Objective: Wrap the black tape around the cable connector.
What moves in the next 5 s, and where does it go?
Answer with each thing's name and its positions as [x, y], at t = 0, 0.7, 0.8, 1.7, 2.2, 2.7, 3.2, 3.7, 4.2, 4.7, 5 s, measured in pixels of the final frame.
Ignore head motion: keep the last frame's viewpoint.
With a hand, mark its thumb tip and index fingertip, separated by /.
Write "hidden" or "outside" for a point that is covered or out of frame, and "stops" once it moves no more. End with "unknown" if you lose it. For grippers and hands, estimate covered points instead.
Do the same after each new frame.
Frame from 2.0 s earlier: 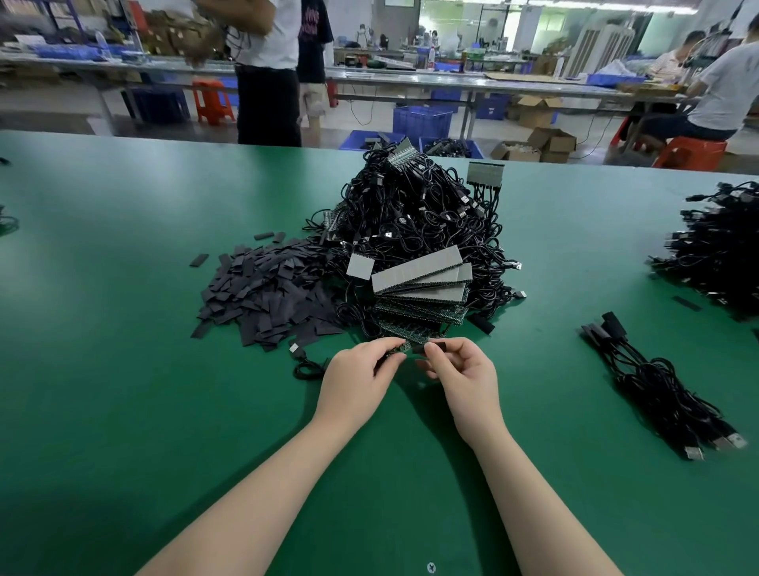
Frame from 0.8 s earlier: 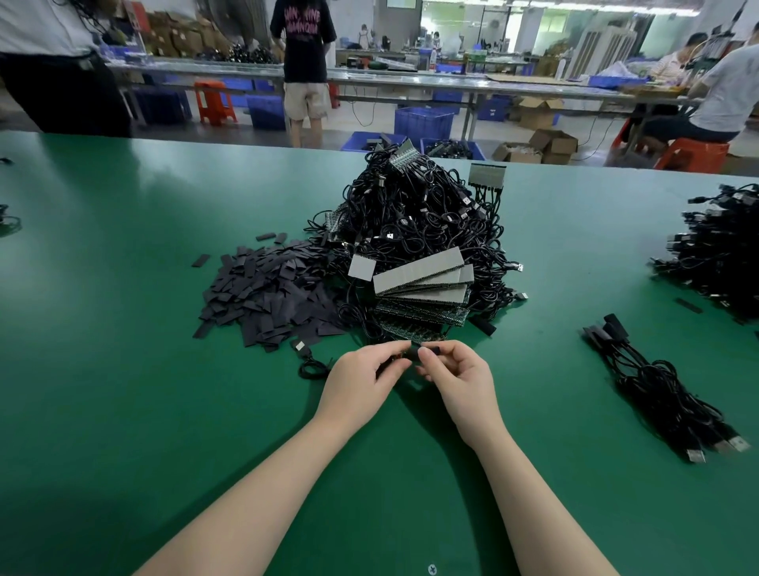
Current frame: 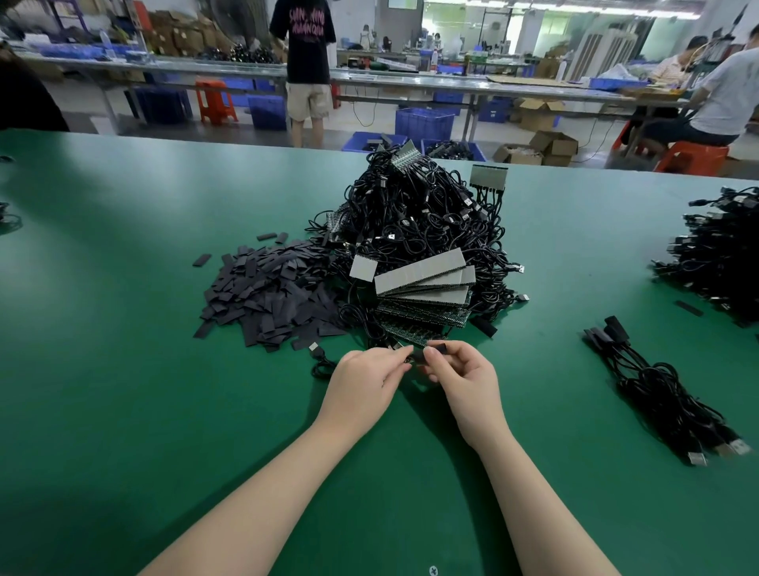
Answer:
black USB cable with small circuit board: [327, 371] [328, 371] [328, 372] [327, 373] [325, 373] [325, 376] [324, 376] [326, 376] [405, 371] [596, 369] [637, 382]
black tape sleeve: [429, 352] [428, 353] [428, 354] [426, 355] [421, 352] [420, 354] [418, 349] [420, 351] [454, 339] [601, 265] hidden
left hand: [406, 364]/[410, 345] [405, 364]/[411, 343] [405, 364]/[411, 342] [404, 369]/[409, 351] [402, 372]/[406, 350] [402, 375]/[407, 352] [402, 372]/[404, 349] [397, 367]/[403, 330] [414, 370]/[408, 367] [403, 356]/[407, 337] [390, 354]/[399, 339]
right hand: [425, 353]/[426, 350] [420, 356]/[419, 356] [421, 356]/[420, 355] [413, 358]/[410, 355] [415, 359]/[425, 327] [415, 361]/[423, 326] [418, 364]/[422, 329] [405, 361]/[411, 380] [433, 349]/[426, 348] [591, 291]/[573, 307] [632, 347]/[651, 360]

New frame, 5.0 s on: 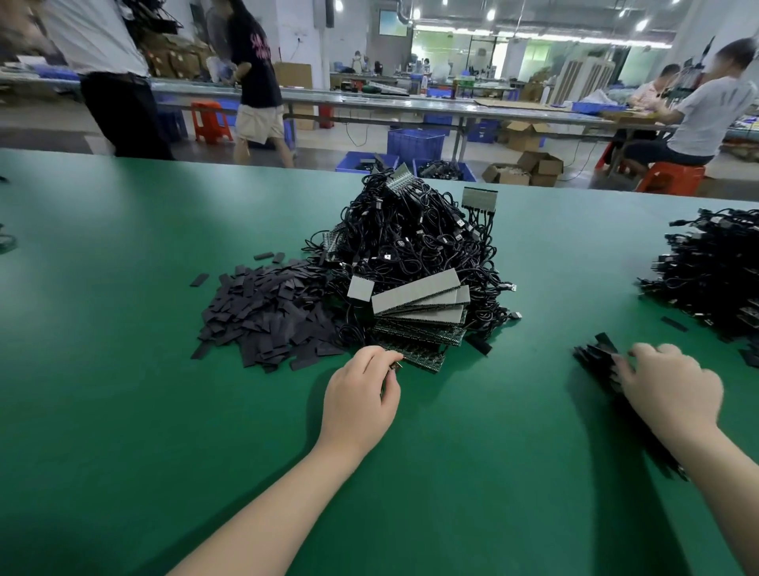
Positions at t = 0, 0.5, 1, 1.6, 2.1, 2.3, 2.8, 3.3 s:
black USB cable with small circuit board: [396, 278] [384, 283] [373, 289] [400, 332] [422, 364] [420, 361] [418, 356] [410, 386]
black USB cable with small circuit board: [389, 274] [377, 281] [365, 287] [393, 330] [394, 364] [396, 362] [387, 352] [409, 227]
black USB cable with small circuit board: [393, 277] [380, 282] [368, 288] [396, 331] [413, 362] [412, 359] [405, 350] [414, 230]
left hand: [389, 373]/[398, 358] [385, 380]/[397, 362] [386, 382]/[402, 367] [402, 340]/[399, 320] [435, 298]/[436, 302] [428, 291]/[434, 287] [414, 277]/[407, 294] [443, 141]/[441, 139]
right hand: [622, 364]/[641, 376] [377, 292]/[376, 267] [351, 290]/[351, 289] [439, 337]/[448, 318] [436, 291]/[438, 284] [430, 279]/[434, 278] [463, 277]/[462, 284] [468, 358]/[464, 362]

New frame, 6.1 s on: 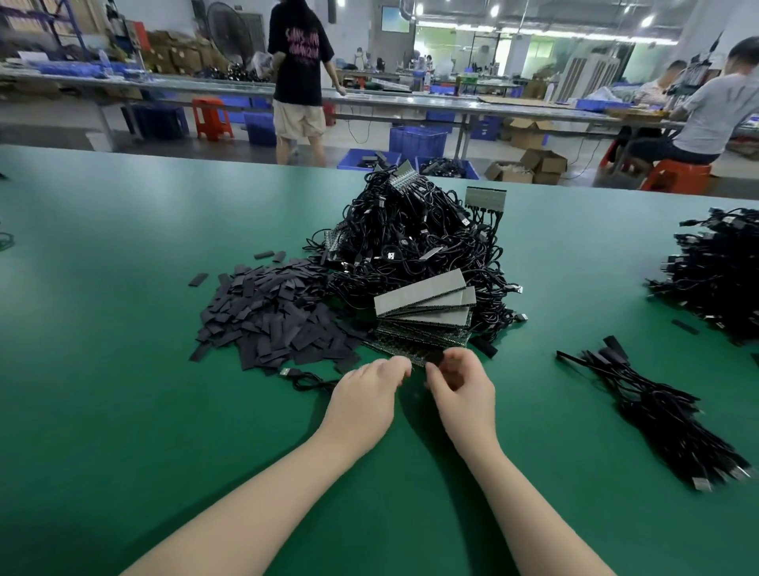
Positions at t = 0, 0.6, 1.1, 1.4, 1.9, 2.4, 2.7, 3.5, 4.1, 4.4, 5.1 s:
black USB cable with small circuit board: [320, 384] [328, 384] [328, 384] [328, 385] [329, 385] [327, 386] [327, 383] [327, 383] [331, 384] stops
black tape sleeve: [435, 359] [432, 367] [428, 373] [431, 374] [446, 369] [445, 367] [444, 367] [441, 369] [436, 371] [434, 372] [442, 367]
left hand: [385, 381]/[400, 376] [420, 391]/[416, 368] [415, 385]/[422, 367] [416, 385]/[423, 374] [406, 378]/[403, 347] [415, 382]/[412, 359] [415, 379]/[417, 359] [411, 375]/[420, 361] [418, 383]/[423, 357] [419, 382]/[416, 366] [420, 385]/[422, 363]
right hand: [427, 367]/[435, 360] [424, 373]/[432, 359] [422, 379]/[424, 360] [422, 378]/[422, 373] [435, 369]/[437, 370] [436, 369]/[438, 366] [437, 369]/[439, 366] [434, 372]/[435, 372] [427, 375]/[426, 373] stops

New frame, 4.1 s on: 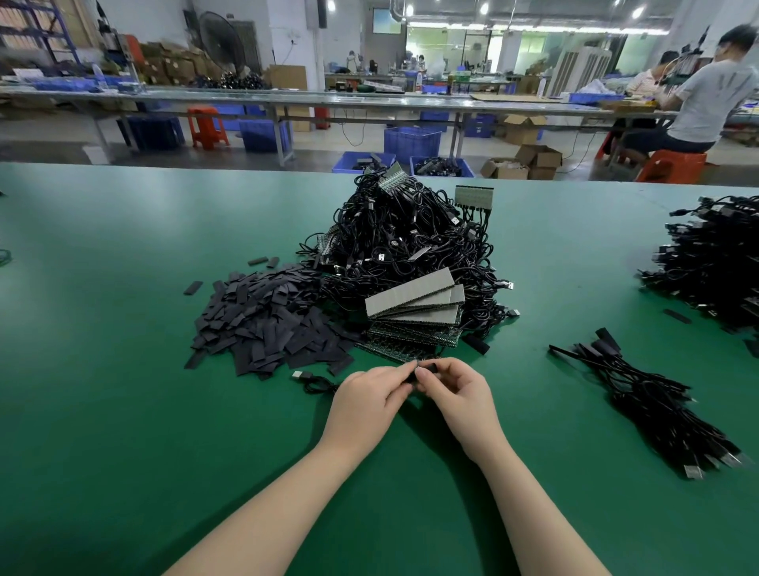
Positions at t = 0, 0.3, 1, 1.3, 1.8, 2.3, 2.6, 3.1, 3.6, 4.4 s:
black USB cable with small circuit board: [324, 386] [323, 386] [328, 387] [328, 388] [325, 387] [325, 387] [323, 388] [327, 391] [327, 390] [412, 391]
black tape sleeve: [427, 369] [426, 370] [432, 365] [428, 368] [425, 370] [420, 364] [415, 368] [415, 370] [418, 368] [440, 341]
left hand: [409, 382]/[414, 356] [410, 381]/[407, 365] [411, 384]/[413, 362] [408, 384]/[411, 365] [405, 385]/[406, 369] [407, 378]/[405, 355] [404, 376]/[403, 353] [410, 381]/[409, 354] [401, 385]/[407, 360] [420, 389]/[415, 392]
right hand: [418, 373]/[417, 371] [422, 372]/[419, 370] [424, 368]/[419, 371] [417, 372]/[413, 372] [414, 374]/[410, 371] [424, 372]/[432, 342] [413, 386]/[418, 352] [416, 383]/[417, 353] [405, 380]/[407, 389] [429, 369]/[425, 374]

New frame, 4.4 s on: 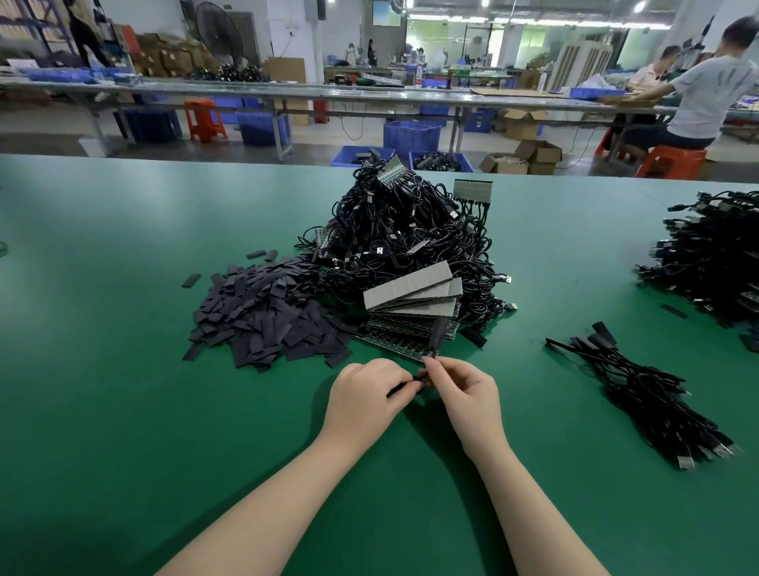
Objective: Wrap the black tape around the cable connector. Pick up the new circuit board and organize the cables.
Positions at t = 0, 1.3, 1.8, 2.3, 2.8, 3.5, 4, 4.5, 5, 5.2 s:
black USB cable with small circuit board: [409, 381] [638, 374] stops
black USB cable with small circuit board: [394, 236] [394, 236] [391, 238] [471, 216] [406, 347] [392, 379] [402, 390] [325, 368] [292, 381] [292, 381]
black USB cable with small circuit board: [398, 240] [398, 240] [396, 241] [476, 219] [422, 341] [425, 365] [435, 354] [474, 363] [415, 333] [387, 321]
left hand: [418, 381]/[412, 384] [402, 368]/[411, 364] [403, 370]/[409, 368] [406, 366]/[411, 368] [382, 336]/[395, 336] [423, 304]/[419, 290] [420, 305]/[414, 309] [307, 271]/[312, 267] [408, 400]/[388, 338] [409, 332]/[399, 289]
right hand: [427, 362]/[422, 366] [502, 312]/[511, 278] [429, 254]/[415, 240] [490, 157]/[489, 151] [433, 262]/[431, 251] [422, 291]/[427, 293] [419, 298]/[425, 302] [504, 294]/[506, 299] [441, 280]/[446, 285] [422, 279]/[426, 285]

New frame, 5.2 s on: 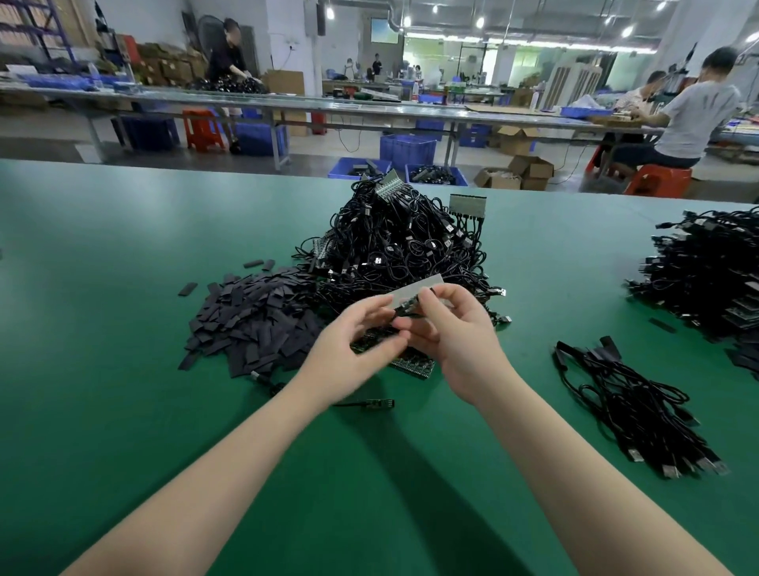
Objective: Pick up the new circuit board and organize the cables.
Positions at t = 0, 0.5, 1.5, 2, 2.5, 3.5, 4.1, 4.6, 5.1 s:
black USB cable with small circuit board: [385, 333] [304, 317] [315, 392] [317, 392] [320, 391] stops
black tape sleeve: hidden [331, 372] [386, 367] [415, 364] [424, 365] [423, 372] [432, 366] [429, 366] [424, 371]
left hand: [407, 343]/[397, 300] [313, 265]/[317, 275] [366, 368]/[379, 370] [376, 372]/[394, 367] [406, 387]/[408, 369] [403, 387]/[408, 371] [402, 380]/[404, 365] [401, 380]/[405, 366] [407, 384]/[405, 365]
right hand: [420, 292]/[423, 298] [338, 372]/[325, 363] [379, 375]/[373, 380] [410, 371]/[409, 366] [416, 371]/[419, 355] [410, 376]/[414, 372] [424, 368]/[425, 366] [419, 368]/[422, 367] [414, 375]/[414, 375]

